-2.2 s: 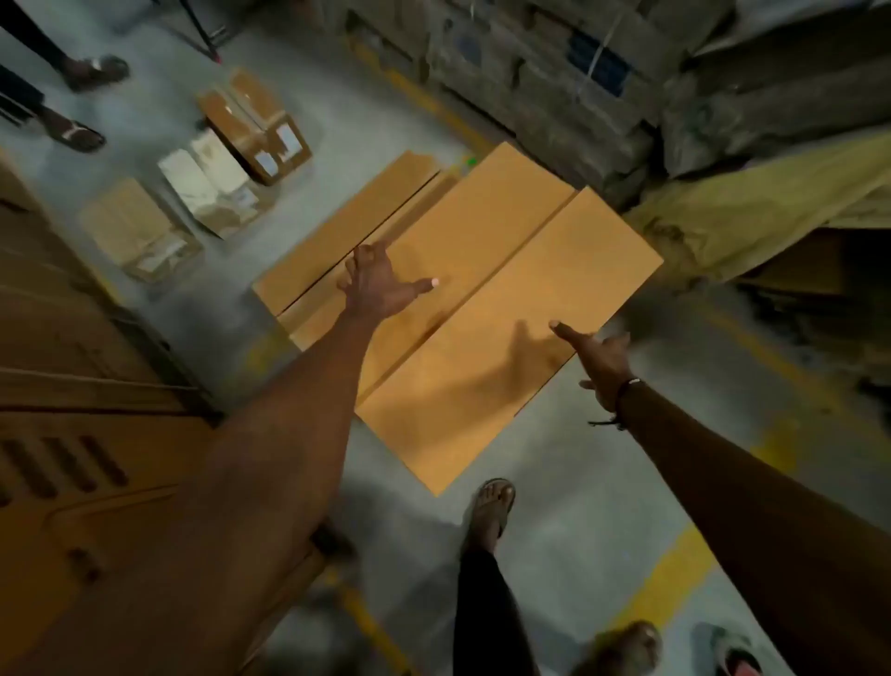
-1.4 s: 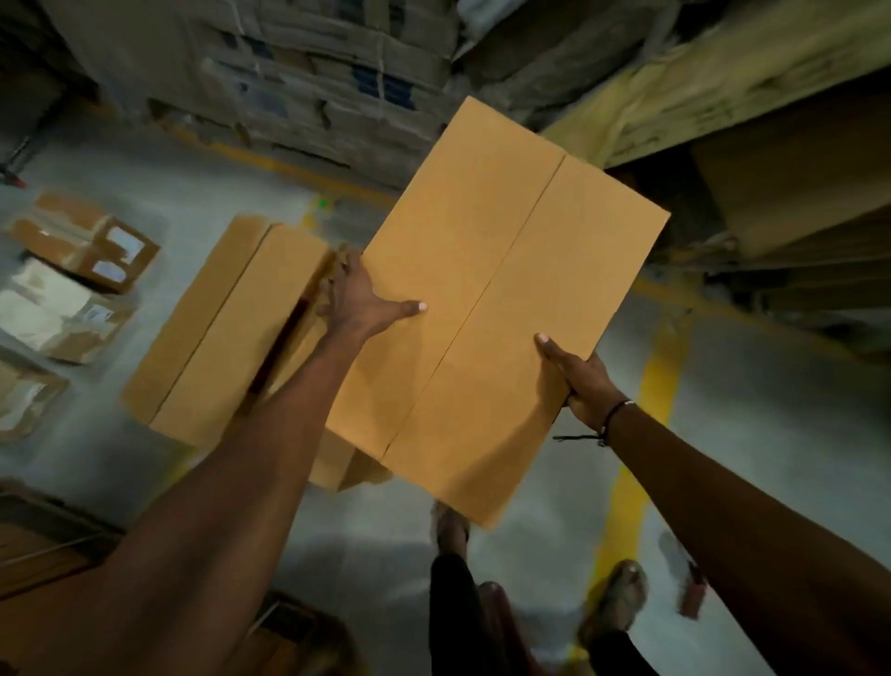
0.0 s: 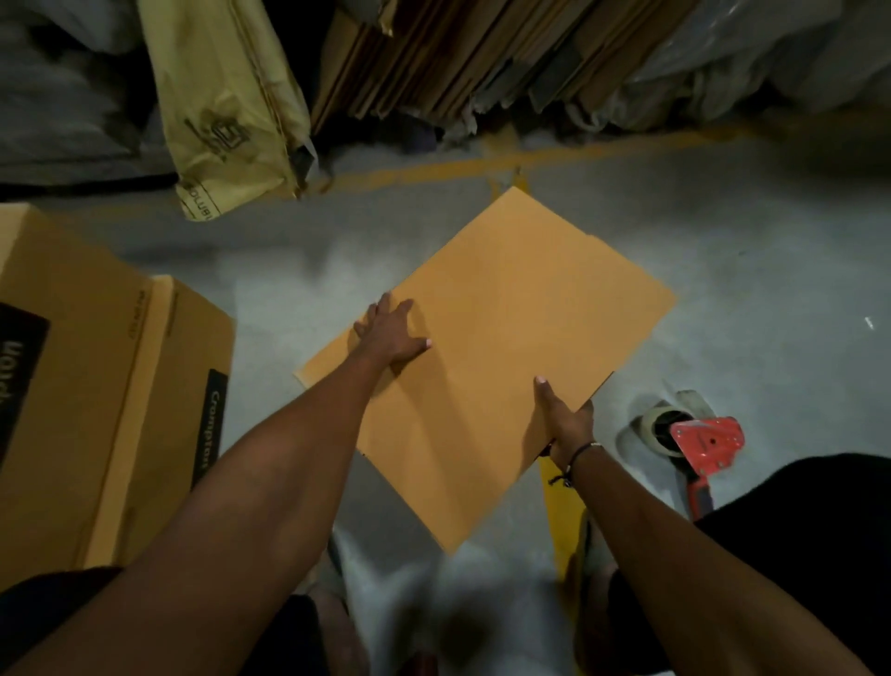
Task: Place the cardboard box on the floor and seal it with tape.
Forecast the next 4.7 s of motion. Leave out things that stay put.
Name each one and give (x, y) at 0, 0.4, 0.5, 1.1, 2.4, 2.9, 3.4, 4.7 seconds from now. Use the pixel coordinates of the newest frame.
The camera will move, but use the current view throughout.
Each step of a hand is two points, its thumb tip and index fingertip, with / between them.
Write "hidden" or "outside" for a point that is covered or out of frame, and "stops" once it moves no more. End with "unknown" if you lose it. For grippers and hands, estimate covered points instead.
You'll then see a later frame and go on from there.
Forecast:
brown cardboard box: (487, 355) (492, 358) (496, 362) (495, 340) (490, 328) (490, 331) (485, 363) (537, 363)
red tape dispenser with clear tape: (693, 443) (693, 443) (693, 443) (693, 443) (693, 438) (717, 433) (841, 346) (442, 315)
left hand: (433, 343)/(407, 298) (419, 460)/(379, 417) (419, 462)/(362, 426) (431, 417)/(367, 383) (642, 417)/(671, 367) (625, 399)/(673, 370) (632, 449)/(654, 430) (371, 389)/(376, 391)
right hand: (537, 382)/(589, 401) (540, 401)/(602, 411) (552, 400)/(624, 385) (545, 362)/(573, 302) (713, 441)/(706, 472) (760, 445)/(714, 475) outside/(883, 397) (486, 309)/(453, 389)

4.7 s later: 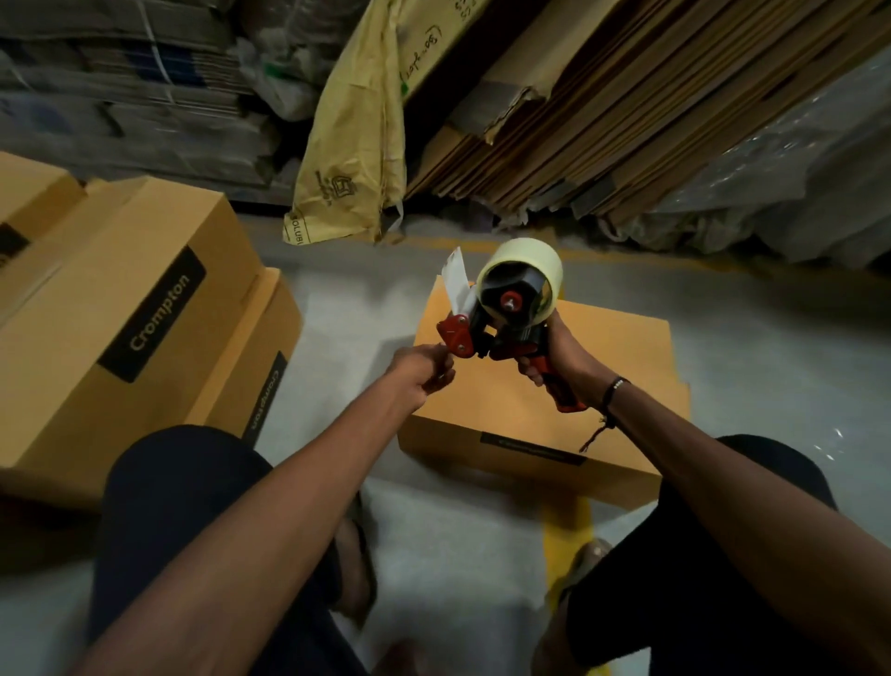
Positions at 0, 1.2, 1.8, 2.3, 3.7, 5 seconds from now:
brown cardboard box: (550, 397) (550, 397) (550, 397) (550, 397) (550, 376) (541, 376)
red tape dispenser with clear tape: (508, 309) (518, 321) (513, 319) (510, 326) (490, 327) (587, 351)
left hand: (444, 354)/(448, 356) (374, 316)/(371, 317) (400, 319)/(401, 319) (398, 313)/(402, 317) (426, 322)/(426, 330) (468, 344)/(438, 321)
right hand: (547, 297)/(511, 354) (530, 336)/(549, 329) (531, 335)/(544, 326) (541, 325)/(549, 329) (525, 312)/(524, 351) (629, 343)/(635, 366)

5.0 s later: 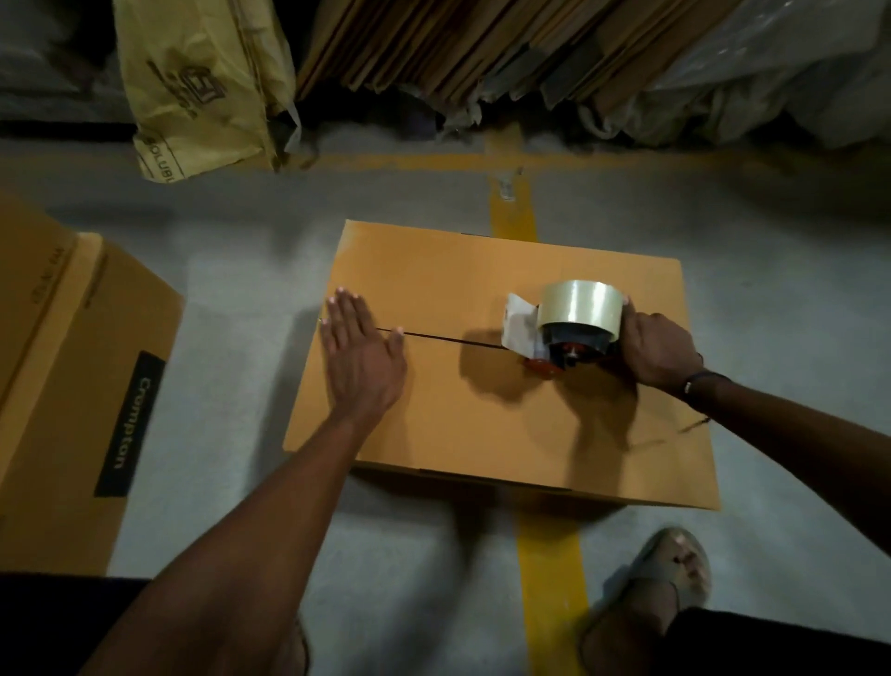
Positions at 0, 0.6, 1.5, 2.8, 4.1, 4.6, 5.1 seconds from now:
brown cardboard box: (504, 362) (495, 359) (465, 359) (435, 331) (428, 333) (447, 338) (430, 332)
red tape dispenser with clear tape: (568, 329) (567, 328) (673, 334) (661, 347) (673, 374) (639, 399) (654, 412)
left hand: (394, 328)/(347, 298) (567, 394)/(528, 342) (712, 425)/(620, 342) (683, 365)/(601, 336) (609, 388)/(603, 341) (605, 393)/(596, 349) (607, 392)/(599, 349)
right hand: (631, 310)/(636, 338) (630, 303)/(633, 338) (745, 329)/(738, 326) (707, 314)/(716, 378) (683, 403)/(681, 422) (636, 437)/(645, 453) (648, 363)/(634, 372)

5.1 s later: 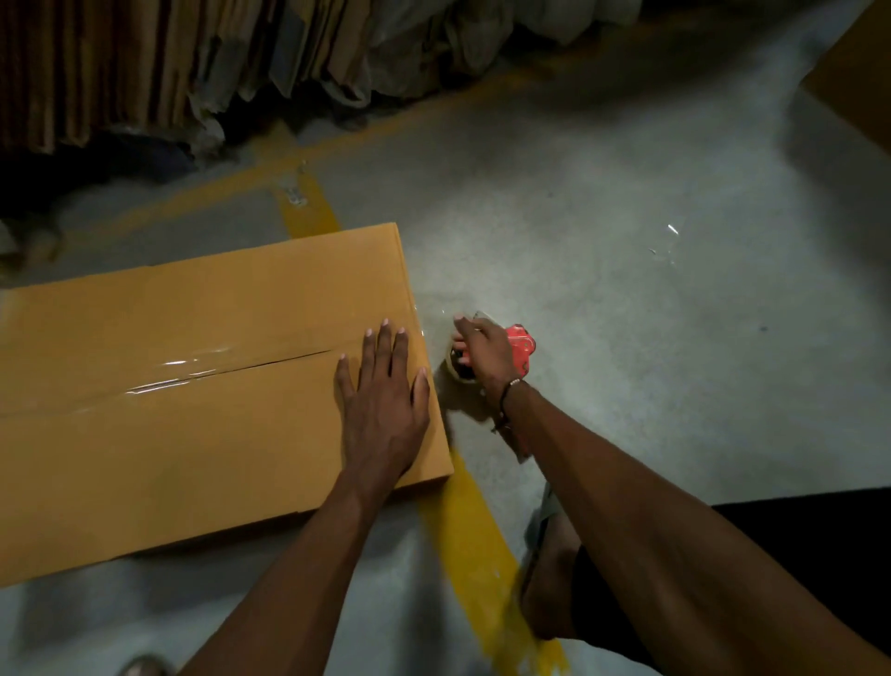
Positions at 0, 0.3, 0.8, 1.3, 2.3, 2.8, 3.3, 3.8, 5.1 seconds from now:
brown cardboard box: (209, 397) (202, 397) (200, 400) (204, 398) (198, 404) (207, 406) (203, 407) (201, 411) (182, 408)
left hand: (416, 371)/(396, 331) (418, 372)/(396, 332) (418, 371)/(395, 329) (417, 371)/(396, 330) (203, 419)/(174, 368) (100, 455)/(79, 393) (81, 456)/(53, 394) (77, 454)/(17, 416) (269, 502)/(150, 504)
right hand: (458, 319)/(453, 332) (462, 304)/(419, 328) (422, 313)/(416, 331) (424, 337)/(429, 354) (297, 367)/(297, 316) (225, 403)/(229, 350) (143, 430)/(133, 372) (246, 401)/(229, 356) (352, 352)/(371, 294)

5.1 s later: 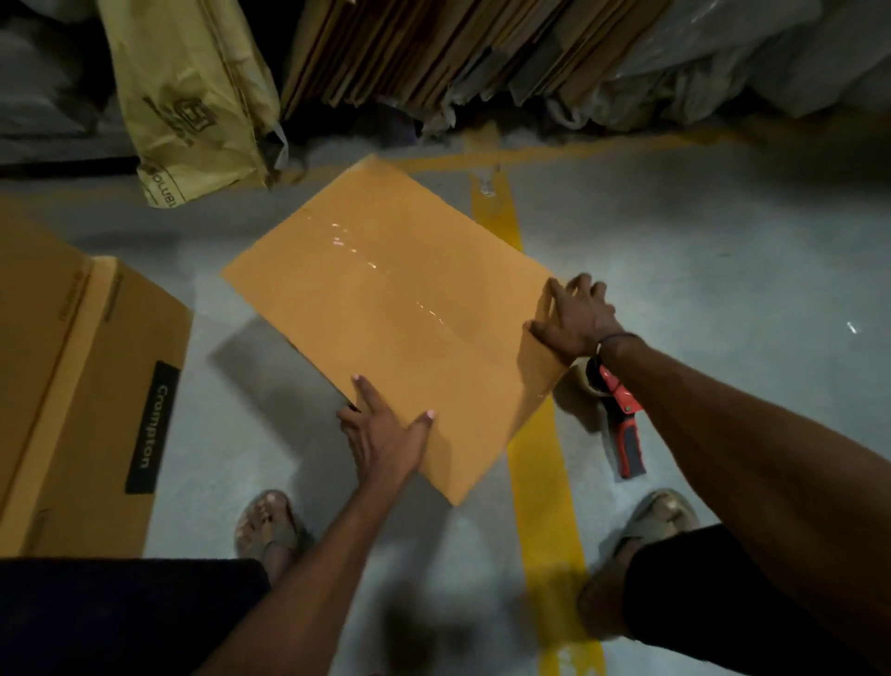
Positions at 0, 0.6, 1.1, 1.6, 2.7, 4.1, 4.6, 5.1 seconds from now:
brown cardboard box: (404, 318) (452, 304) (448, 283) (445, 276) (446, 300) stops
red tape dispenser with clear tape: (615, 397) (615, 397) (630, 385) (624, 383) (478, 312) (443, 345) (469, 366) (468, 379)
left hand: (434, 412)/(355, 378) (406, 409)/(371, 371) (480, 373)/(473, 335) (572, 387)/(582, 362) (402, 404)/(433, 413) (268, 392)/(277, 409) (306, 398)/(317, 420) (327, 398)/(330, 410)
right hand: (527, 325)/(555, 285) (534, 393)/(581, 358) (637, 373)/(658, 393) (640, 385)/(631, 420) (578, 304)/(509, 412) (491, 314)/(500, 410) (509, 366)/(513, 363) (513, 356)/(520, 347)

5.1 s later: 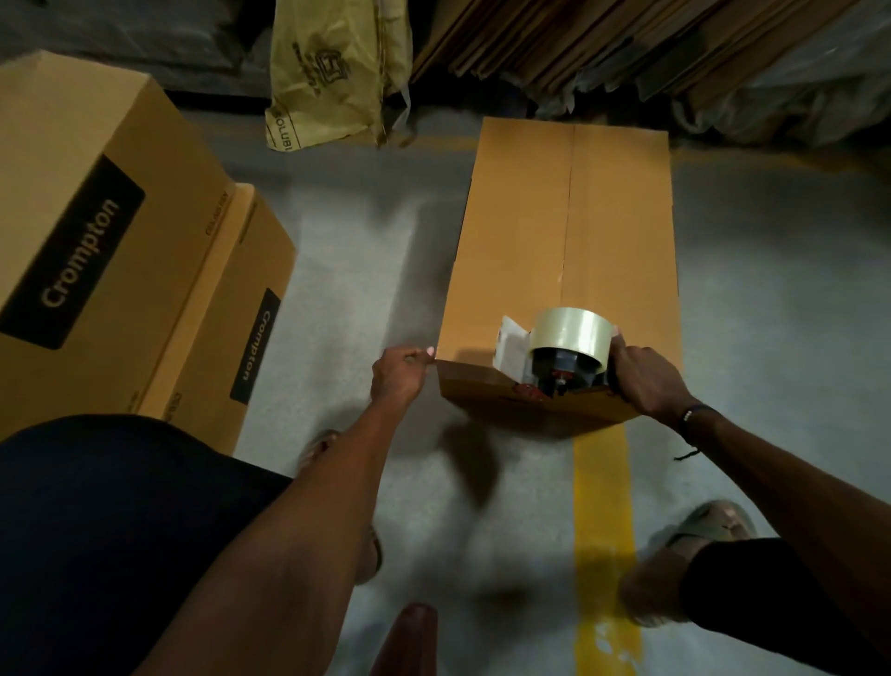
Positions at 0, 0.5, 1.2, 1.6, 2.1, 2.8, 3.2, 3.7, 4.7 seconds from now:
brown cardboard box: (564, 268) (564, 270) (567, 267) (570, 267) (580, 264) (589, 265) (593, 264) (577, 263) (581, 265)
red tape dispenser with clear tape: (562, 355) (552, 354) (665, 367) (660, 362) (709, 367) (731, 371) (752, 376) (730, 375) (750, 394)
left hand: (432, 346)/(428, 358) (451, 332)/(439, 346) (464, 346)/(438, 345) (607, 377)/(612, 370) (609, 379)/(621, 376) (627, 373)/(622, 374) (631, 370)/(621, 376) (783, 339)/(686, 350) (679, 385)/(682, 364)
right hand: (623, 339)/(623, 334) (603, 324)/(600, 361) (730, 345)/(714, 357) (729, 337)/(739, 370) (772, 349)/(751, 367) (802, 359)/(771, 386) (815, 355)/(813, 413) (774, 347)/(775, 408) (757, 429)/(757, 451)

